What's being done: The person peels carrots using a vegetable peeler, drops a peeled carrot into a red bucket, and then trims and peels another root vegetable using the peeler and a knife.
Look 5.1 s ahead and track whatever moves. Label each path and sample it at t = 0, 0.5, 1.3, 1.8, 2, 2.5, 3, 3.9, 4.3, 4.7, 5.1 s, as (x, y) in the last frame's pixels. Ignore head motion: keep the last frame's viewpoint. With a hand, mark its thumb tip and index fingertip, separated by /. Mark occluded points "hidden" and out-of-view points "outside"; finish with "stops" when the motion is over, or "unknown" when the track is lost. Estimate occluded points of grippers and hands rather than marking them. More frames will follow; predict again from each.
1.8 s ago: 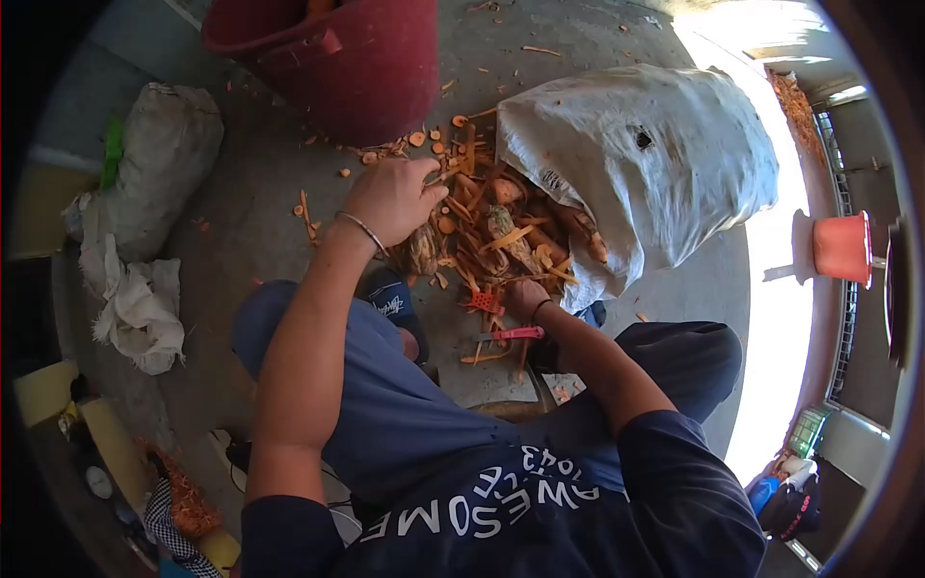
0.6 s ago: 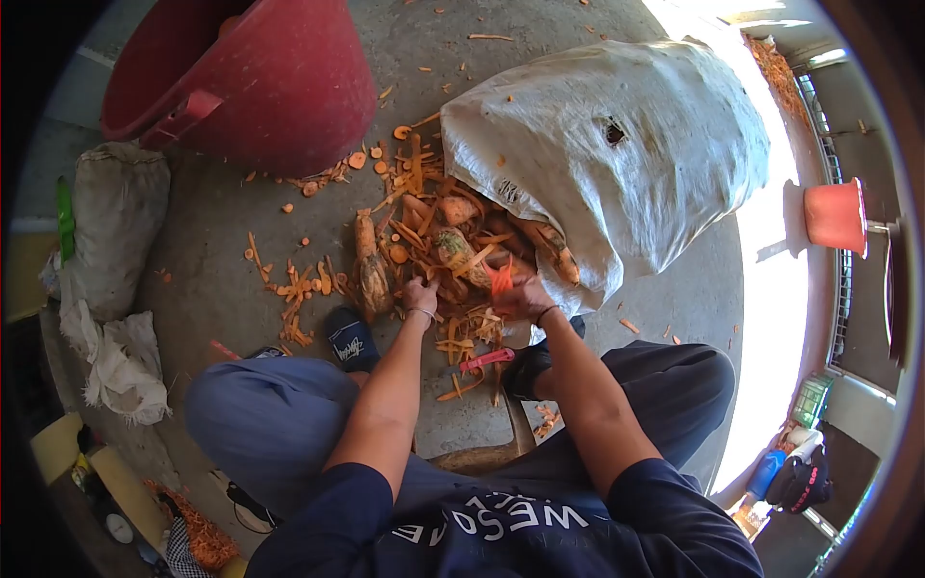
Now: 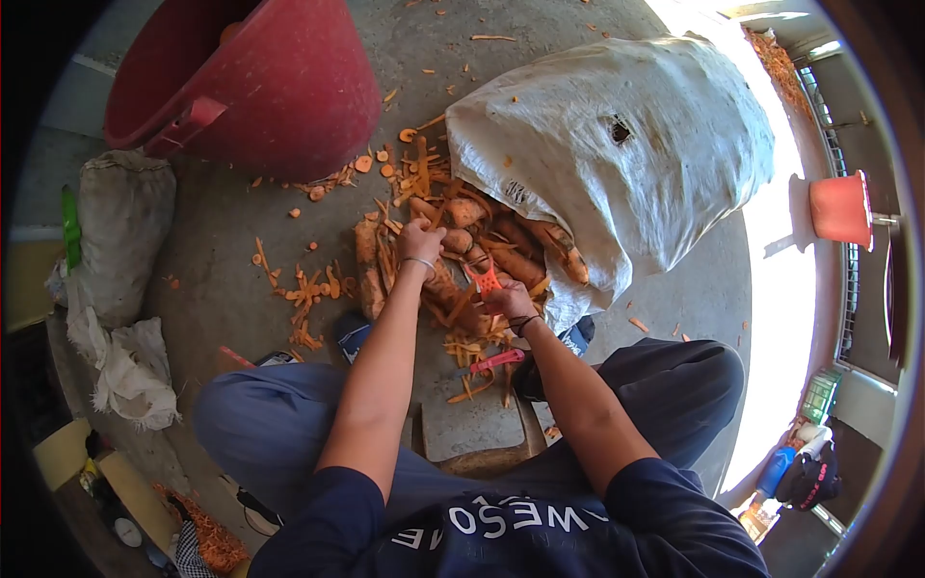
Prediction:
orange Y-shaped vegetable peeler: (486, 279) (525, 263) (511, 171) (400, 322) (405, 312) (400, 311) (402, 359) (424, 362) (528, 242) (421, 359) (468, 273)
thick tapered carrot: (465, 247) (491, 257) (436, 264) (357, 281) (358, 302) (378, 305) (393, 308) (408, 338) (426, 362) (398, 304) (418, 345)
left hand: (448, 232)/(433, 227) (484, 250)/(470, 239) (427, 262)/(435, 265) (327, 256)/(368, 269) (336, 276)/(374, 288) (354, 273)/(387, 288) (367, 287)/(406, 301) (388, 311)/(424, 326) (399, 334)/(425, 365) (372, 284)/(412, 301) (393, 314)/(423, 337)
right hand: (484, 294)/(477, 287) (515, 278)/(516, 271) (515, 184)/(507, 183) (431, 338)/(420, 320) (428, 312)/(414, 283) (419, 320)/(428, 289) (431, 351)/(431, 325) (448, 354)/(454, 328) (534, 242)/(542, 225) (441, 355)/(447, 323) (498, 270)/(501, 247)

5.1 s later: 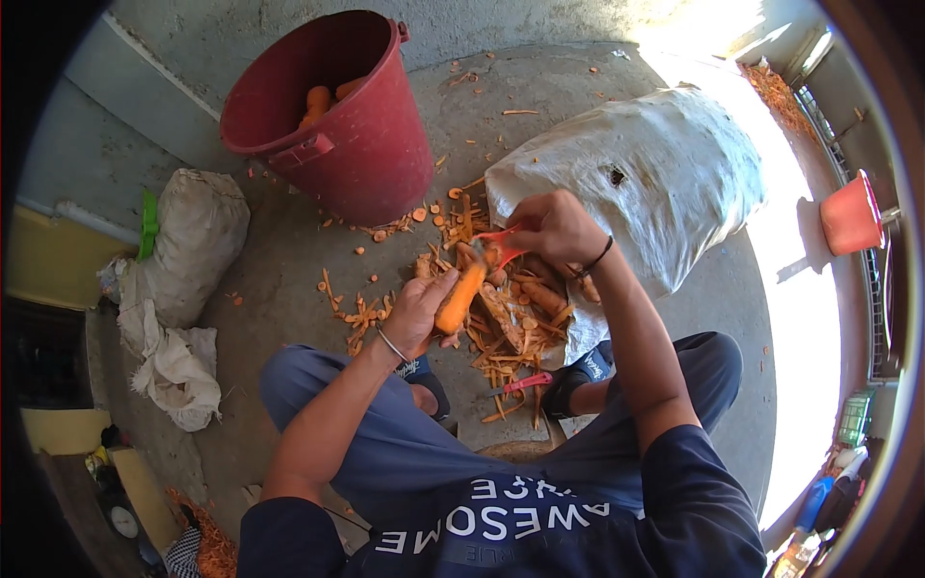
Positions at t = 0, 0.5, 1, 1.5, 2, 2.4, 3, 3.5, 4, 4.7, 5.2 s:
orange Y-shaped vegetable peeler: (494, 247) (464, 281) (458, 294) (509, 240) (455, 298) (536, 227) (453, 299) (477, 273) (475, 280) (533, 224) (455, 300)
thick tapered carrot: (461, 295) (454, 271) (450, 276) (453, 285) (449, 280) (469, 301) (452, 296) (455, 294) (453, 288) (460, 305) (447, 288)
left hand: (447, 269)/(465, 292) (441, 257)/(465, 270) (428, 264)/(455, 273) (444, 271)/(466, 284) (429, 265)/(456, 269) (456, 280)/(473, 295) (444, 265)/(467, 277) (444, 273)/(465, 285) (444, 265)/(467, 279) (453, 283)/(475, 301) (438, 267)/(464, 278)
right hand: (512, 242)/(514, 232) (480, 277)/(483, 261) (470, 286)/(475, 269) (526, 236)/(529, 228) (470, 291)/(475, 274) (537, 226)/(543, 216) (470, 293)/(476, 272) (486, 275)/(491, 259) (490, 272)/(497, 258) (543, 222)/(549, 214) (470, 293)/(477, 275)

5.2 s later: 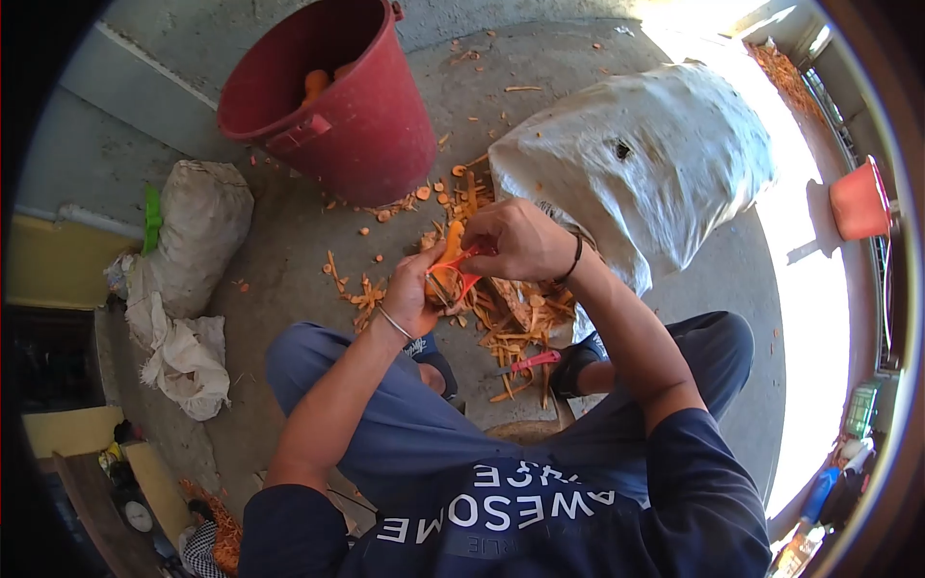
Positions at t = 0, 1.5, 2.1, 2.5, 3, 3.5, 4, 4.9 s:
orange Y-shaped vegetable peeler: (455, 275) (530, 199) (472, 249) (500, 219) (466, 260) (467, 257) (493, 221) (512, 291)
thick tapered carrot: (448, 263) (459, 281) (455, 273) (451, 268) (452, 273) (449, 261) (460, 276) (445, 263)
left hand: (438, 241)/(465, 253) (452, 253)/(476, 272) (441, 246)/(466, 260) (442, 244)/(463, 259) (440, 244)/(467, 254) (439, 235)/(464, 247) (446, 243)/(471, 256) (435, 238)/(453, 239)
right hand: (470, 266)/(477, 248) (537, 201)/(543, 193) (485, 244)/(493, 228) (515, 213)/(521, 206) (480, 255)/(487, 235) (482, 246)/(489, 229) (505, 222)/(514, 208) (528, 361)/(530, 356)

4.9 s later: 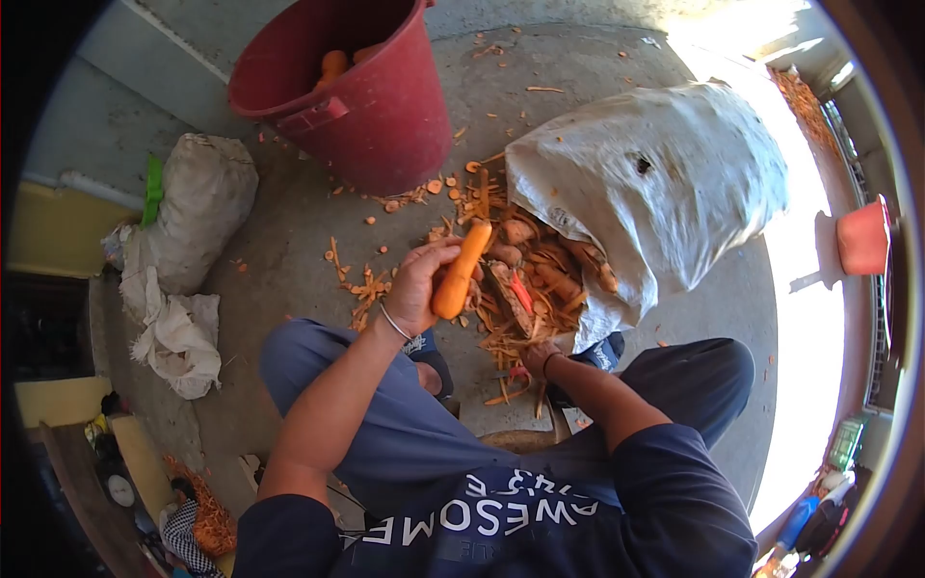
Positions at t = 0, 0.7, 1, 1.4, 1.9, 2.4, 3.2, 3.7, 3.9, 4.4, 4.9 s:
pink-handled knife: (517, 371) (498, 210) (471, 237) (483, 235) (503, 241) (512, 236) (482, 254) (488, 255) (490, 264) (533, 207) (545, 206)
thick tapered carrot: (461, 270) (448, 271) (448, 270) (448, 261) (471, 266) (490, 261) (463, 259) (464, 263) (466, 287) (466, 268) (455, 276)
left hand: (453, 243)/(472, 245) (462, 240)/(468, 243) (457, 239)/(463, 244) (451, 246)/(460, 251) (466, 254)/(474, 232) (489, 285)/(484, 255) (475, 260)/(472, 247) (475, 263)/(470, 258) (464, 275)/(482, 273) (483, 288)/(471, 255) (458, 248)/(473, 246)
right hand: (528, 368)/(529, 363) (510, 221)/(510, 223) (490, 250)/(510, 260) (497, 245)/(517, 261) (497, 291)/(488, 264) (492, 275)/(493, 254) (505, 279)/(531, 275) (513, 275)/(539, 278) (516, 285)/(541, 288) (546, 224)/(560, 237) (550, 212)/(544, 240)

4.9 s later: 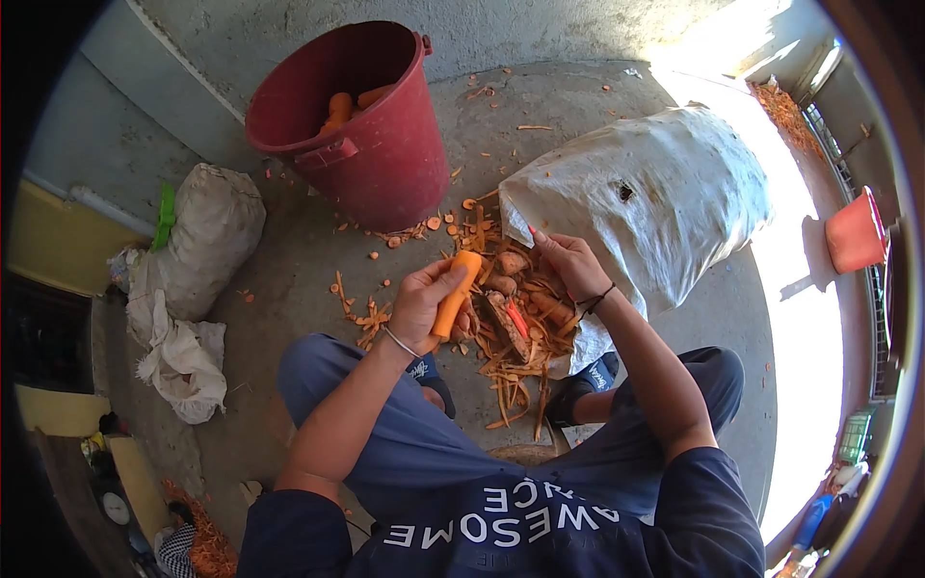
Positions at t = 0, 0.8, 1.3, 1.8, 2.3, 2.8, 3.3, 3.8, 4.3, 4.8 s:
pink-handled knife: (532, 231) (538, 240) (542, 227) (517, 263) (497, 280) (516, 240) (503, 265) (506, 264) (503, 280) (509, 255)
thick tapered carrot: (455, 293) (487, 308) (500, 299) (487, 280) (483, 276) (487, 277) (489, 277) (487, 275) (492, 278) (492, 283)
left hand: (457, 268)/(470, 268) (475, 283)/(497, 288) (485, 291)/(501, 278) (475, 283)/(488, 258) (469, 280)/(482, 257) (474, 281)/(490, 256) (482, 297)/(491, 258) (480, 292)/(485, 255) (486, 299)/(488, 257) (489, 308)/(492, 260)
right hand: (536, 236)/(533, 261) (508, 264)/(517, 240) (525, 251)/(518, 254) (517, 280)/(528, 266) (508, 293)/(537, 286) (518, 262)/(543, 266) (513, 283)/(547, 284) (516, 278)/(544, 282) (516, 291)/(537, 288) (519, 269)/(544, 274)

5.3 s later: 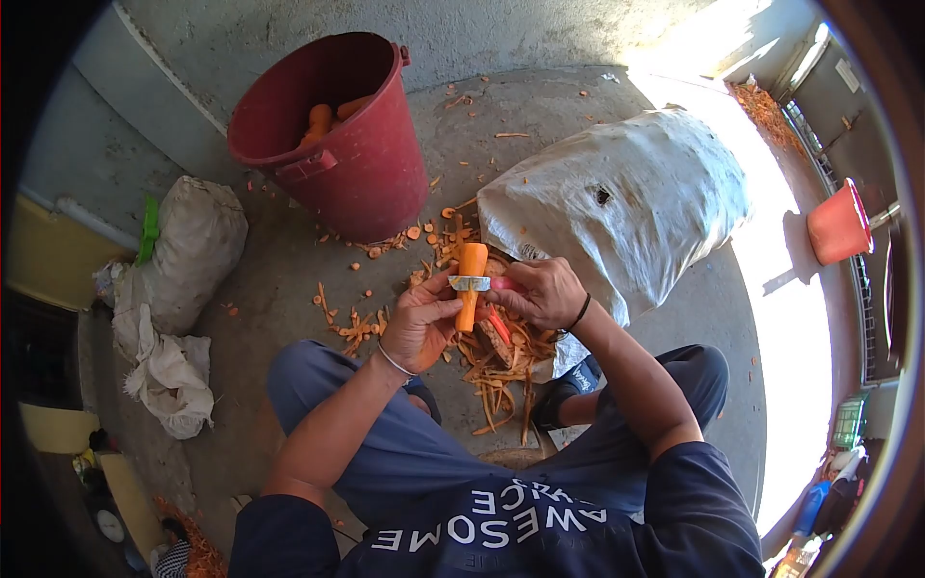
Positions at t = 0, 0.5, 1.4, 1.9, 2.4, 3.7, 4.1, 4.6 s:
pink-handled knife: (481, 283) (490, 268) (471, 294) (475, 280) (466, 293) (463, 289) (491, 252) (487, 251)
left hand: (459, 299)/(471, 265) (455, 299)/(473, 264) (445, 284)/(467, 264) (447, 284)/(468, 267) (442, 284)/(461, 264) (436, 286)/(452, 272) (435, 275)/(456, 276) (429, 271)/(452, 285)
right hand: (493, 298)/(521, 290) (499, 286)/(523, 284) (483, 308)/(513, 299) (487, 299)/(509, 289) (476, 312)/(505, 306) (474, 305)/(506, 301) (494, 269)/(515, 278) (495, 269)/(521, 281)

